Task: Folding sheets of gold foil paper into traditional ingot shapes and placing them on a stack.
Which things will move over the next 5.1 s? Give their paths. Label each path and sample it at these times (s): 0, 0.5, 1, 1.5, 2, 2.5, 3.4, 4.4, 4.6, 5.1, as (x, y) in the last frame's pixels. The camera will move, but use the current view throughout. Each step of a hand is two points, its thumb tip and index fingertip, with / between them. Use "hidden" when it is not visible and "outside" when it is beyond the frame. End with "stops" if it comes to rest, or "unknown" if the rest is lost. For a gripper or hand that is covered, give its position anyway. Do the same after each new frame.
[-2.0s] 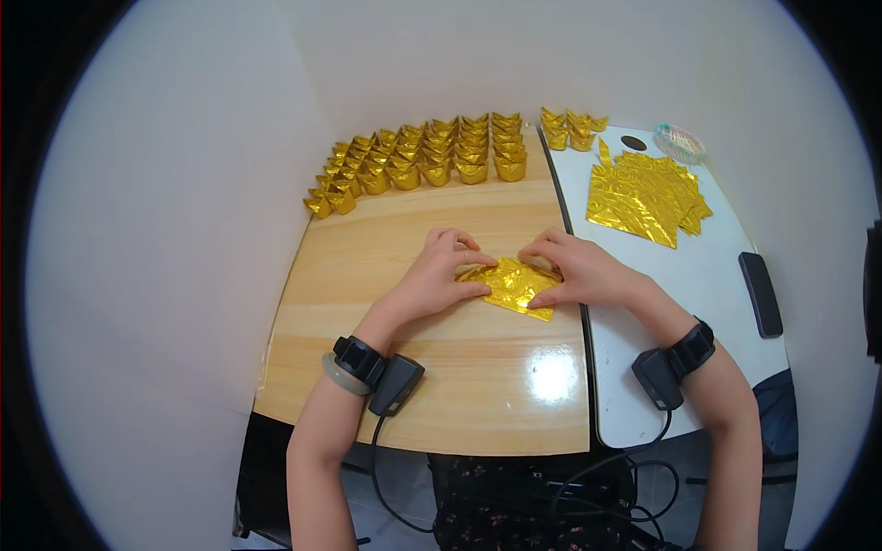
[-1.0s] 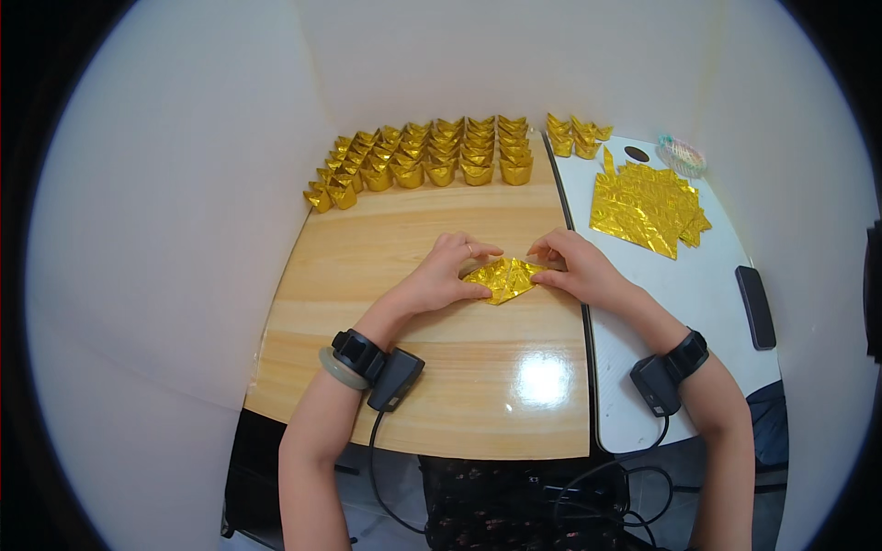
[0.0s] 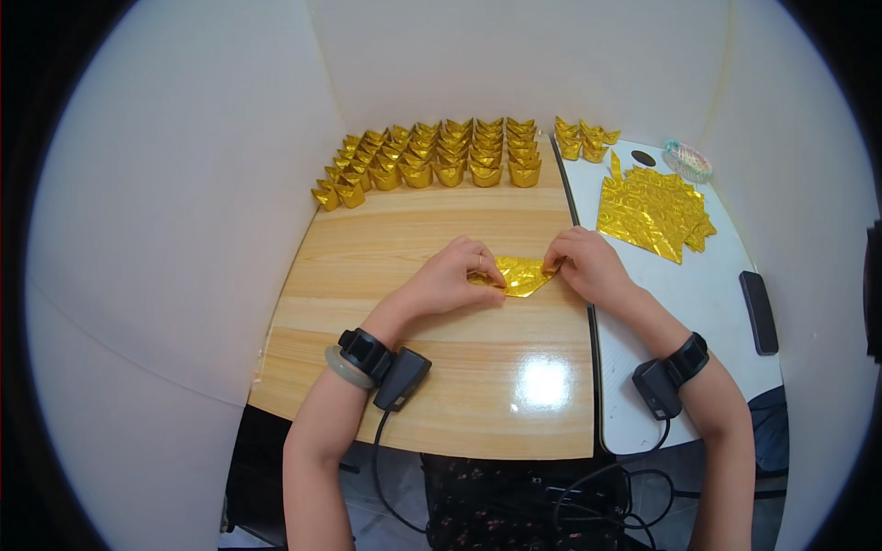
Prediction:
gold foil paper folded into an ingot: (517, 275) (511, 273) (512, 270) (524, 255) (511, 273) (509, 273) (513, 277) (513, 274) (519, 272) (514, 280)
left hand: (493, 292)/(499, 285) (491, 290)/(507, 258) (489, 289)/(502, 252) (490, 288)/(500, 248) (496, 300)/(503, 265) (495, 292)/(496, 261) (501, 279)/(496, 277) (489, 280)/(504, 270) (493, 283)/(503, 272) (492, 282)/(494, 267)
right hand: (564, 265)/(554, 264) (532, 318)/(525, 259) (540, 314)/(550, 246) (548, 298)/(554, 238) (531, 297)/(529, 257) (532, 287)/(529, 261) (529, 283)/(528, 268) (530, 321)/(519, 258) (548, 304)/(537, 255) (556, 302)/(533, 277)

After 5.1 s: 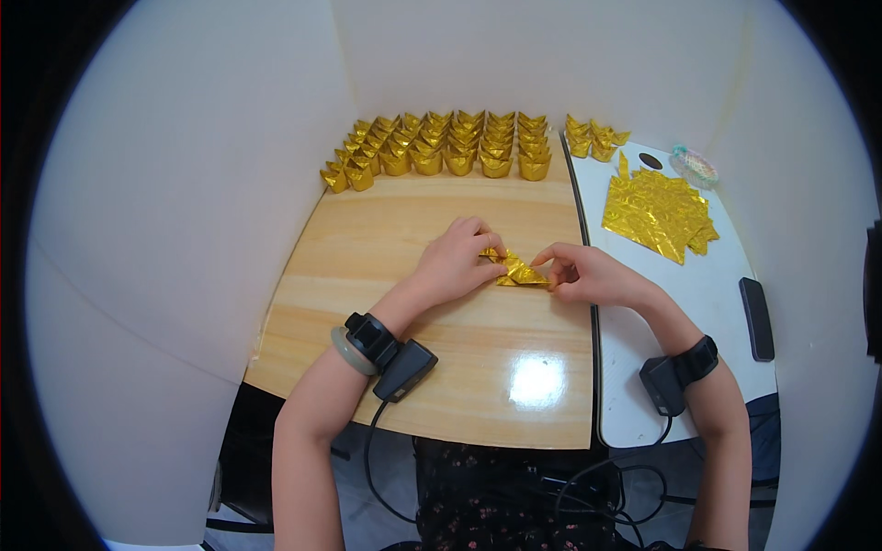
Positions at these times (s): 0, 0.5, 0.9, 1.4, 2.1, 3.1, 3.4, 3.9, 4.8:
gold foil paper folded into an ingot: (518, 270) (511, 268) (512, 266) (512, 269) (507, 262) (498, 260) (509, 267) (503, 275) (511, 263)
left hand: (496, 271)/(499, 256) (501, 291)/(511, 266) (503, 269)/(521, 237) (499, 260)/(502, 252) (500, 274)/(507, 249) (488, 251)/(496, 247) (502, 265)/(500, 263) (502, 267)/(508, 234) (472, 255)/(497, 251)
right hand: (559, 294)/(537, 268) (529, 281)/(529, 272) (527, 274)/(530, 257) (529, 267)/(527, 261) (530, 270)/(531, 257) (532, 271)/(526, 257) (533, 266)/(538, 249) (531, 264)/(529, 242) (542, 268)/(530, 261)

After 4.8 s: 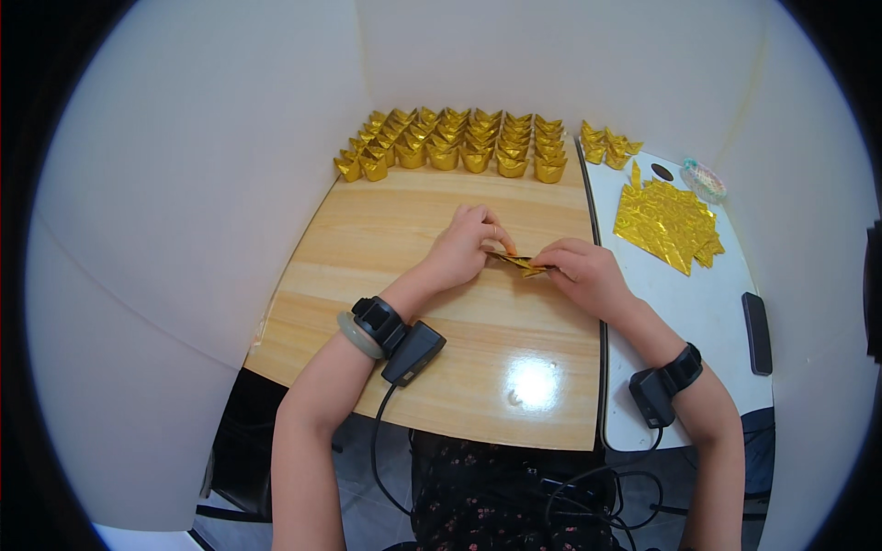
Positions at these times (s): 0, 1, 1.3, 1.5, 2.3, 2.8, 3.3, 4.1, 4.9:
gold foil paper folded into an ingot: (522, 263) (518, 271) (519, 272) (518, 270) (531, 250) (524, 254) (525, 247) stops
left hand: (483, 253)/(509, 251) (505, 297)/(513, 257) (511, 272)/(515, 251) (509, 268)/(505, 245) (521, 239)/(526, 237) (518, 242)/(519, 241) (522, 263)/(531, 238) (516, 248)/(525, 239) (523, 241)/(529, 233)
right hand: (553, 270)/(542, 263) (531, 277)/(537, 269) (526, 282)/(535, 260) (525, 281)/(536, 257) (536, 250)/(539, 248) (535, 251)/(537, 234) (536, 259)/(537, 234) (548, 252)/(545, 235) (544, 259)/(539, 245)

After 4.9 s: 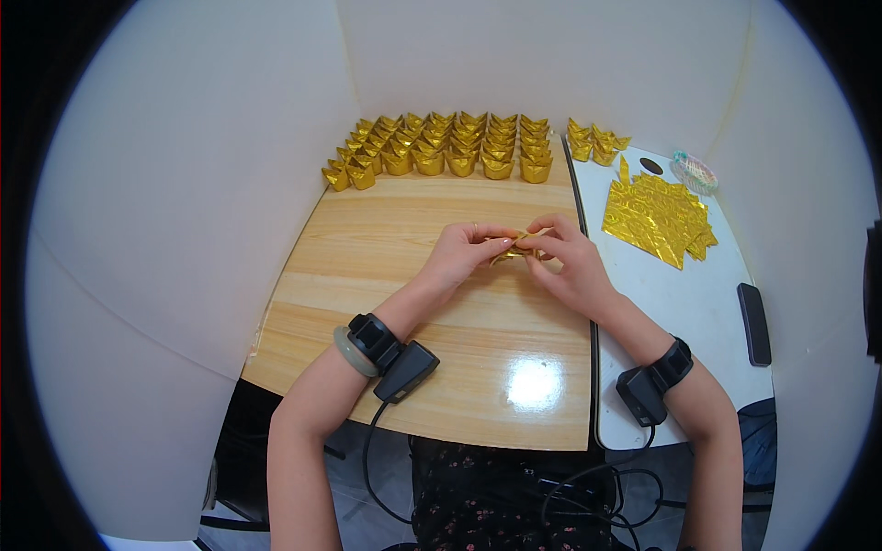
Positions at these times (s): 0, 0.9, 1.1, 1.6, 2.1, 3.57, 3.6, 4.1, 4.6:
right hand: (531, 260)/(526, 246) (523, 252)/(533, 266) (525, 247)/(533, 251) (541, 227)/(532, 226) (538, 232)/(520, 240) (540, 229)/(525, 226) (540, 229)/(525, 226) (533, 238)/(520, 235) (533, 240)/(522, 239)

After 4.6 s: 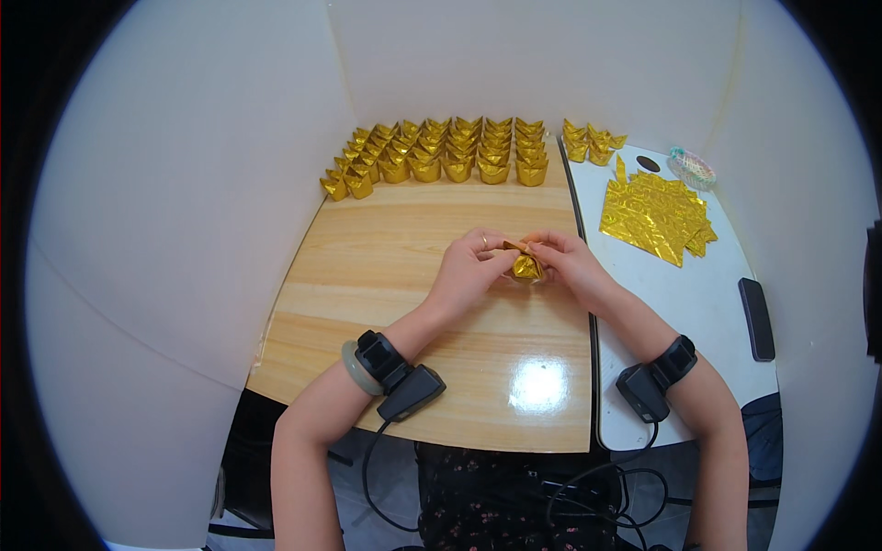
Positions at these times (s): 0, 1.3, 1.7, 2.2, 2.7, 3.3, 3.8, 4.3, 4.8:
gold foil paper folded into an ingot: (525, 264) (528, 277) (527, 275) (527, 282) (524, 254) (522, 256) (520, 246) stops
left hand: (513, 252)/(518, 243) (508, 284)/(513, 276) (508, 280)/(512, 273) (520, 254)/(530, 248) (515, 256)/(516, 232) (516, 262)/(527, 232) (513, 243)/(517, 225) (512, 237)/(516, 222) (499, 240)/(513, 223)
right hand: (530, 243)/(519, 242) (558, 279)/(549, 267) (556, 279)/(546, 265) (557, 261)/(555, 262) (539, 249)/(536, 229) (540, 240)/(521, 252) (538, 237)/(516, 239) stops

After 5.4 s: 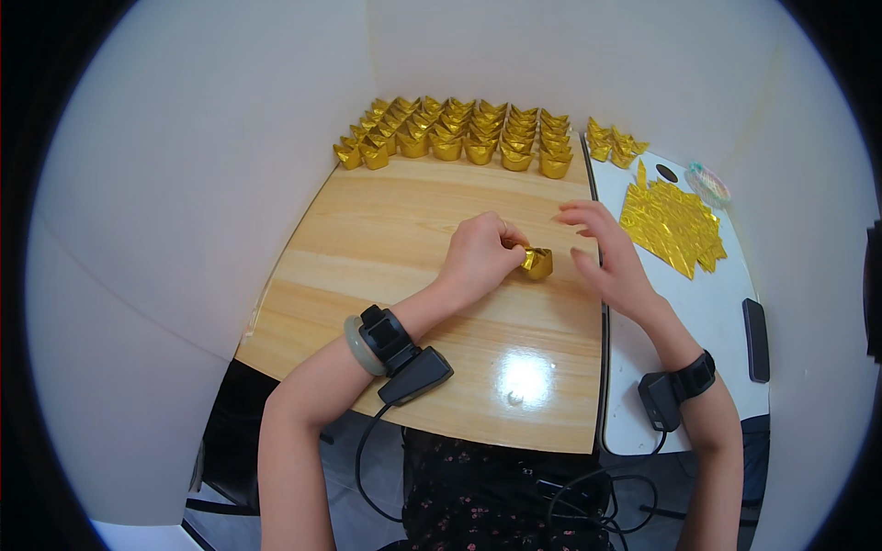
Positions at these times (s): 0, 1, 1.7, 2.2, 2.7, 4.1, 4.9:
gold foil paper folded into an ingot: (536, 263) (536, 271) (538, 271) (530, 196) (403, 147) (412, 152) (412, 152)
gold foil sheet with tan back: (660, 230) (660, 230) (660, 230) (660, 230) (660, 230) (659, 227) (610, 193)
left hand: (519, 248)/(519, 240) (497, 253)/(517, 260) (496, 254)/(518, 261) (482, 236)/(491, 243) (483, 279)/(489, 290) (526, 223)/(537, 228) (539, 204)/(544, 193)
right hand: (577, 247)/(566, 221) (567, 273)/(552, 261) (565, 268)/(552, 259) (562, 210)/(558, 202) (436, 152)/(434, 151) (636, 244)/(650, 213) (639, 182)/(608, 203)

